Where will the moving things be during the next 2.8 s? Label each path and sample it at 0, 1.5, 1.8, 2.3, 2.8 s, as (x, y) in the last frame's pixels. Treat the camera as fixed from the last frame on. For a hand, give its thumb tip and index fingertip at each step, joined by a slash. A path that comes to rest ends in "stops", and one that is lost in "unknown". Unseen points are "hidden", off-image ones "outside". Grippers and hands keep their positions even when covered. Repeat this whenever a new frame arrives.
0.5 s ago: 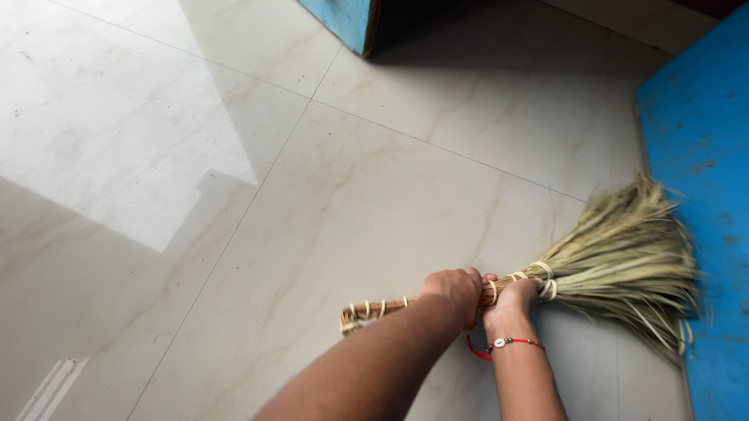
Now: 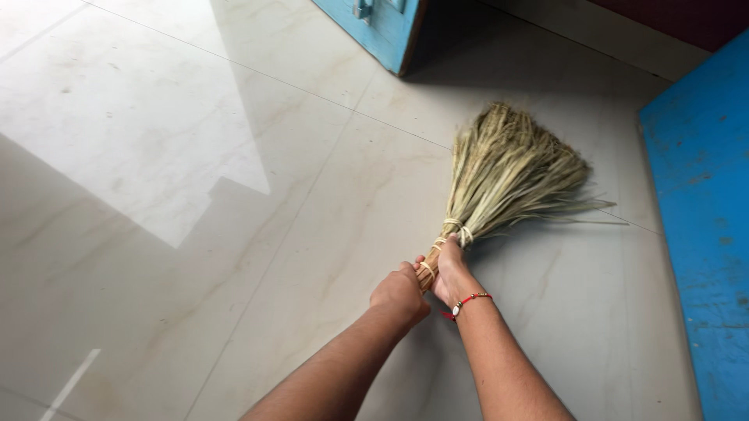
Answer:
straw hand broom: (468, 212) (550, 259) (548, 254) (546, 256) (514, 244)
left hand: (419, 302)/(409, 277) (485, 330)/(476, 300) (480, 334)/(471, 303) (482, 339)/(473, 307) (456, 331)/(447, 301)
right hand: (459, 236)/(434, 246) (531, 274)/(506, 277) (528, 272)/(501, 277) (531, 274)/(504, 279) (500, 261)/(475, 270)

